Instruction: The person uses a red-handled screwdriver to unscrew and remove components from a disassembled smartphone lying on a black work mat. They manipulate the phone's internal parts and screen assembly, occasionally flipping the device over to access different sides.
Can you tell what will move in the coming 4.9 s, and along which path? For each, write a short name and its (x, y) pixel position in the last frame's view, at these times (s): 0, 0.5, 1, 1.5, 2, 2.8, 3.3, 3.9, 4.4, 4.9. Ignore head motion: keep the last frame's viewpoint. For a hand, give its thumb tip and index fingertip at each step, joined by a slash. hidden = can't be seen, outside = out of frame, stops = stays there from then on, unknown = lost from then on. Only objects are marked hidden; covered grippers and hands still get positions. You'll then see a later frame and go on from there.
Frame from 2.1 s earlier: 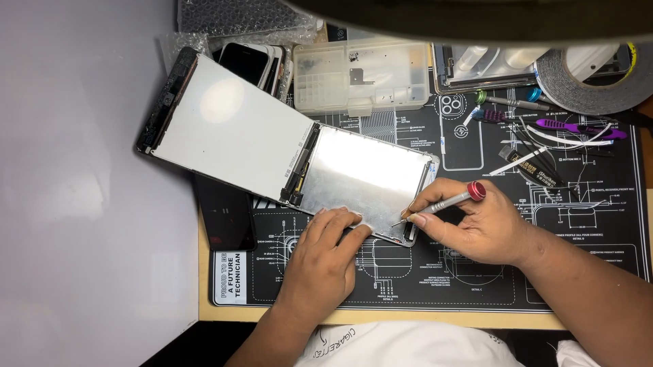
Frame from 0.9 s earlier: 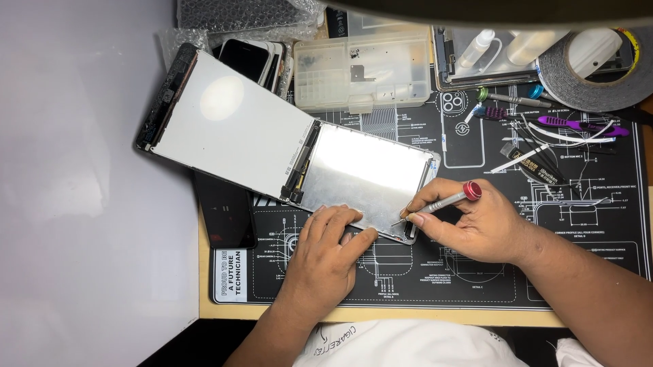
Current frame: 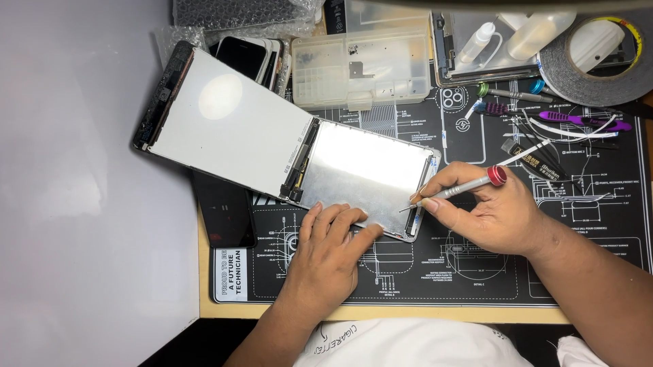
red-capped silver screwdriver: (457, 190) (457, 192) (456, 195) (454, 195) (453, 195) (444, 203) (407, 217) (398, 217) stops
left hand: (340, 249)/(377, 229) (344, 241)/(377, 229) (344, 240)/(380, 225) (340, 239)/(380, 230) (340, 239)/(381, 229) (343, 228)/(343, 210) (331, 229)/(341, 220) stops
right hand: (429, 201)/(421, 196) (430, 205)/(421, 199) (428, 207)/(421, 203) (426, 207)/(419, 201) (426, 208)/(419, 202) (420, 217)/(409, 210) (381, 225)/(381, 214) (376, 228)/(372, 218) stops

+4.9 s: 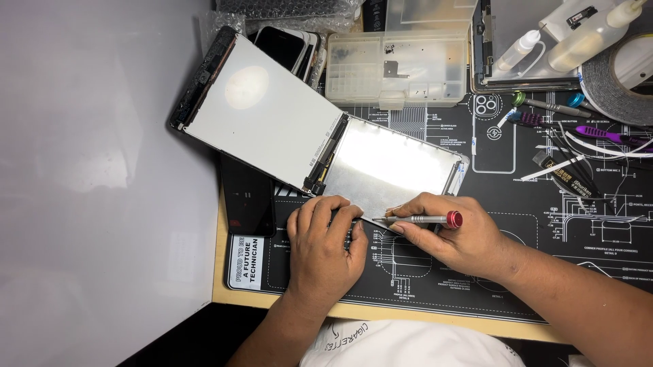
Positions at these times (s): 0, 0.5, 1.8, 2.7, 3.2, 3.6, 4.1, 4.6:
red-capped silver screwdriver: (422, 219) (423, 222) (424, 222) (409, 233) (413, 217) (413, 219) (384, 232) (347, 220)
left hand: (355, 224)/(359, 213) (356, 225)/(361, 214) (357, 225)/(366, 212) (355, 226)/(364, 213) (356, 227)/(365, 214) (356, 226)/(365, 213) (358, 226)/(364, 218) (389, 257)/(401, 248)
right hand: (401, 228)/(394, 218) (402, 231)/(395, 219) (403, 230)/(396, 217) (401, 243)/(388, 230) (401, 230)/(386, 218) (401, 233)/(387, 220) (376, 244)/(394, 232) (386, 236)/(333, 202)

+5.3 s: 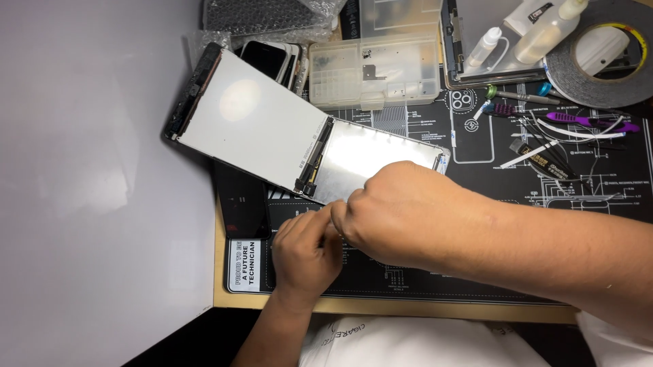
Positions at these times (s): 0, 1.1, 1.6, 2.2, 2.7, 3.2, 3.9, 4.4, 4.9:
left hand: (329, 221)/(341, 209) (334, 234)/(335, 235) (335, 232)/(331, 239) (338, 226)/(355, 201) stops
right hand: (363, 217)/(374, 223) (355, 220)/(363, 224) (370, 220)/(376, 233) (466, 279)/(459, 256) (462, 270)/(455, 249) (458, 270)/(450, 249) (464, 270)/(457, 254) (460, 270)/(455, 254) (455, 267)/(447, 252)

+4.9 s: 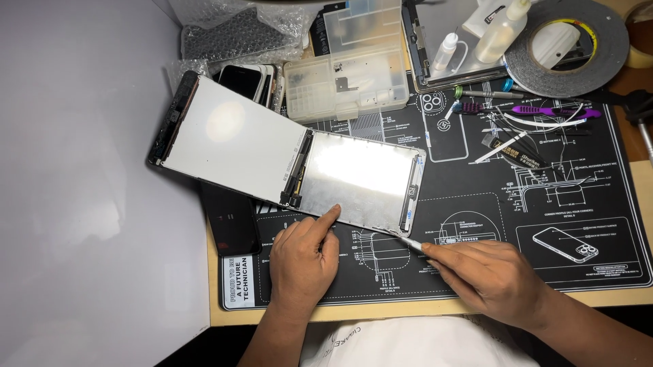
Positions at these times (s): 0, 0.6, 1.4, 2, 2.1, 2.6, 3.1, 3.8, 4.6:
red-capped silver screwdriver: (423, 249) (489, 156) (451, 68) (437, 68) (440, 64) (439, 67) (436, 77) (429, 99) (456, 124)
left hand: (325, 234)/(338, 208) (326, 233)/(335, 209) (326, 234)/(335, 210) (326, 234)/(334, 209) (325, 234)/(333, 209) (325, 234)/(331, 208) (323, 230)/(321, 207) (329, 228)/(320, 200) (221, 188)/(161, 170)
right hand: (436, 263)/(427, 249) (479, 165)/(484, 153) (431, 81)/(429, 76) (416, 86)/(415, 81) (419, 79)/(418, 78) (418, 80)/(416, 76) (415, 89)/(413, 83) (407, 111)/(403, 102) (432, 142)/(425, 130)

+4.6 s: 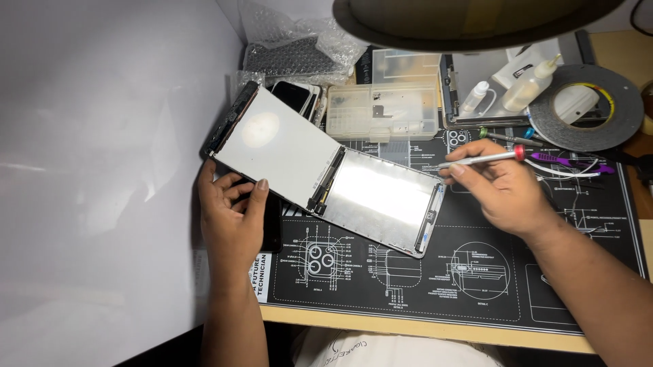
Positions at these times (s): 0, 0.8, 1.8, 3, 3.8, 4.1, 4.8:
red-capped silver screwdriver: (480, 159) (514, 143) (470, 155) (513, 208) (442, 165) stops
tablet screen assembly, black front and white back: (276, 147) (387, 205) (401, 226) (405, 254) (402, 249) stops
tablet body with silver metal plate: (381, 202) (381, 202) (381, 190) (434, 216) (440, 230) stops
left hand: (262, 185)/(213, 161) (355, 235)/(378, 224) (314, 203)/(314, 195) (375, 170)/(380, 160) (390, 174)/(392, 165) (392, 171)/(393, 165) (386, 171)/(386, 171)
right hand: (456, 171)/(450, 161) (490, 150)/(484, 141) (450, 162)/(441, 151) (490, 214)/(482, 199) (421, 166)/(415, 158) stops

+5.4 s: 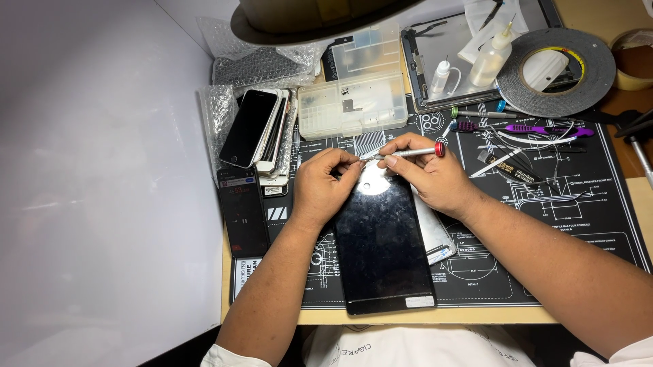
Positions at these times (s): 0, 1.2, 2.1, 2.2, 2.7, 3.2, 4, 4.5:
red-capped silver screwdriver: (408, 153) (445, 137) (472, 124) (473, 124) (464, 141) (413, 195) (400, 194) (396, 195)
tablet screen assembly, black front and white back: (383, 241) (380, 246) (345, 176) (325, 138) (295, 112) (298, 115) (304, 116) (312, 123)
left hand: (357, 164)/(358, 164) (344, 257)/(370, 249) (321, 197)/(327, 187) (301, 183)/(308, 194) (281, 153)/(280, 146) (282, 151)/(262, 142) (301, 164)/(266, 142) (304, 164)/(277, 152)
right hand: (385, 156)/(382, 148) (427, 141)/(420, 132) (453, 126)/(448, 116) (454, 126)/(448, 115) (440, 146)/(431, 138) (401, 213)/(394, 184) (404, 206)/(392, 187) (407, 226)/(388, 199)

